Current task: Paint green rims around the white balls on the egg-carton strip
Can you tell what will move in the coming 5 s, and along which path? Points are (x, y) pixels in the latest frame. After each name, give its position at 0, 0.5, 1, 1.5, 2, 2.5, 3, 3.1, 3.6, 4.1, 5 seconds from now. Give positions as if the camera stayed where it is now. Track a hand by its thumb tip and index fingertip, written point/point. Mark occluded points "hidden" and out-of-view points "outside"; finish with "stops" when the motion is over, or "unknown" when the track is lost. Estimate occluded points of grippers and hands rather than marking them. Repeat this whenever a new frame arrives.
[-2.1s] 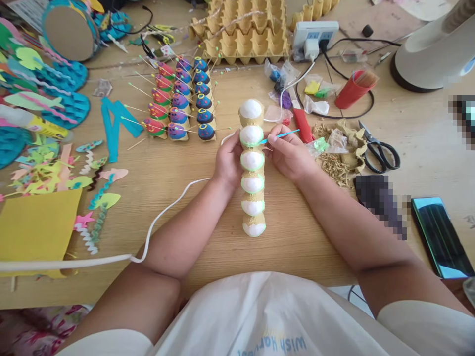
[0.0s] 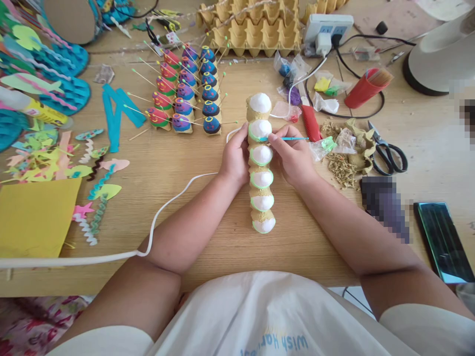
left hand: (245, 120)/(265, 116) (247, 118)/(263, 116) (247, 119)/(261, 128) (241, 113)/(259, 122) (244, 111)/(261, 125) (241, 113)/(259, 121) (243, 113)/(257, 122) (242, 113)/(257, 123) (241, 114)/(257, 123) (241, 112)/(259, 122) (244, 109)/(261, 128)

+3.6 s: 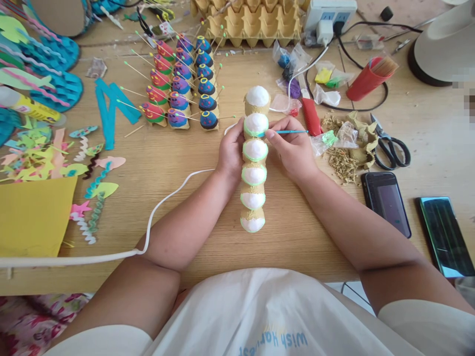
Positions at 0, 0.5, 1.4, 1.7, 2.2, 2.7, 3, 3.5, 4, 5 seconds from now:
left hand: (239, 107)/(256, 117) (238, 105)/(258, 116) (242, 103)/(259, 123) (242, 101)/(260, 122) (243, 102)/(258, 123) (243, 105)/(260, 119) (240, 103)/(260, 119) (238, 100)/(252, 122) (242, 104)/(256, 126) (252, 112)/(254, 124)
right hand: (267, 129)/(271, 134) (266, 130)/(272, 133) (271, 128)/(273, 132) (272, 126)/(274, 131) (274, 125)/(276, 130) (276, 123)/(277, 129) (274, 124)/(276, 130) (275, 124)/(277, 130) (267, 131)/(275, 135) (265, 135)/(274, 138)

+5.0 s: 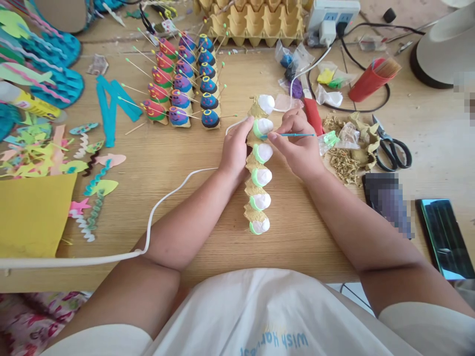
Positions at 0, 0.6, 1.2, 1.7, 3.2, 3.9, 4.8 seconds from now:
egg-carton strip with white balls: (260, 165) (260, 164) (257, 163) (255, 164) stops
left hand: (255, 111)/(257, 123) (251, 111)/(257, 123) (249, 101)/(257, 127) (248, 99)/(259, 126) (239, 97)/(253, 128) (250, 96)/(258, 129) (246, 101)/(260, 120)

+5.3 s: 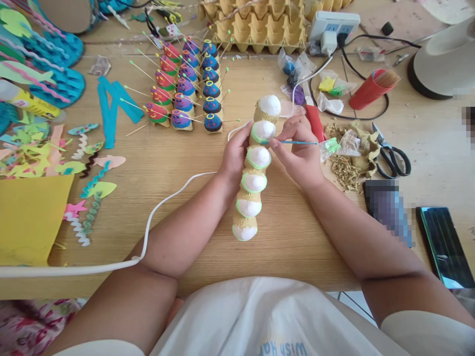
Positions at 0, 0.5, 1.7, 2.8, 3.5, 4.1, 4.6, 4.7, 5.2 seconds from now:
thin blue brush tool: (292, 142) (291, 143) (312, 125) (292, 143) (290, 145) (291, 146) (301, 142) (311, 138) (291, 143)
left hand: (251, 108)/(264, 126) (251, 109)/(265, 123) (252, 109)/(263, 132) (247, 110)/(256, 131) (253, 108)/(262, 129) (257, 115)/(264, 134) (254, 110)/(263, 133) (252, 108)/(259, 133) (247, 107)/(254, 135)
right hand: (272, 141)/(277, 143) (269, 142)/(276, 143) (301, 115)/(295, 120) (275, 135)/(271, 140) (266, 141)/(268, 146) (266, 144)/(267, 147) (288, 123)/(277, 136) (300, 115)/(284, 128) (271, 141)/(276, 140)

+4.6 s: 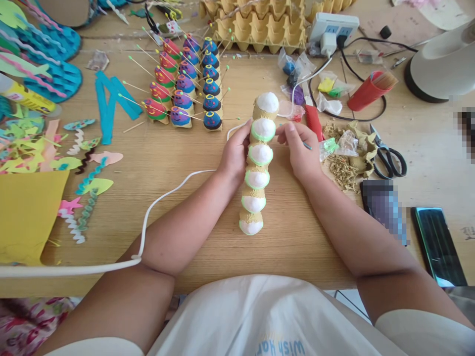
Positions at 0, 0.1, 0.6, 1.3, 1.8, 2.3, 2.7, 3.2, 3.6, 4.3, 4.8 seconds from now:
thin blue brush tool: (301, 141) (310, 137) (291, 142) (290, 139) (289, 141) (291, 143) (292, 143) (294, 144) stops
left hand: (255, 108)/(263, 132) (252, 106)/(258, 132) (247, 105)/(254, 133) (254, 105)/(258, 131) (255, 107)/(261, 128) (255, 107)/(268, 123) (256, 109)/(266, 126) (258, 107)/(267, 129) (264, 113)/(267, 128) (260, 108)/(266, 127) (261, 118)/(269, 128)
right hand: (288, 122)/(276, 135) (300, 114)/(284, 127) (271, 139)/(275, 139) (271, 139)/(273, 140) (266, 141)/(273, 142) (268, 141)/(275, 143) (268, 142)/(274, 142) (267, 142)/(276, 142) (273, 140)/(280, 143) (268, 145)/(277, 118) (265, 146)/(272, 123)

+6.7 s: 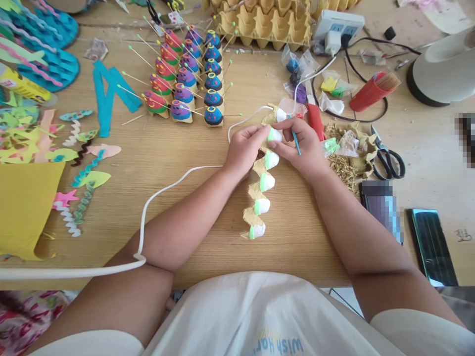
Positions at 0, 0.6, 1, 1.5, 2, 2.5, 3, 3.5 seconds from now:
egg-carton strip with white balls: (265, 171) (264, 171) (261, 164) stops
thin blue brush tool: (295, 139) (296, 138) (308, 116) (298, 141) (300, 133) (298, 134) (294, 133) (293, 134)
left hand: (268, 126)/(271, 138) (271, 122)/(268, 135) (260, 101)/(264, 131) (262, 103)/(262, 133) (264, 101)/(261, 130) (264, 101)/(267, 129) (266, 101)/(269, 128) (261, 100)/(266, 128)
right hand: (268, 148)/(273, 131) (272, 141)/(275, 130) (324, 99)/(302, 113) (283, 131)/(284, 137) (280, 131)/(282, 133) (277, 129)/(279, 135) stops

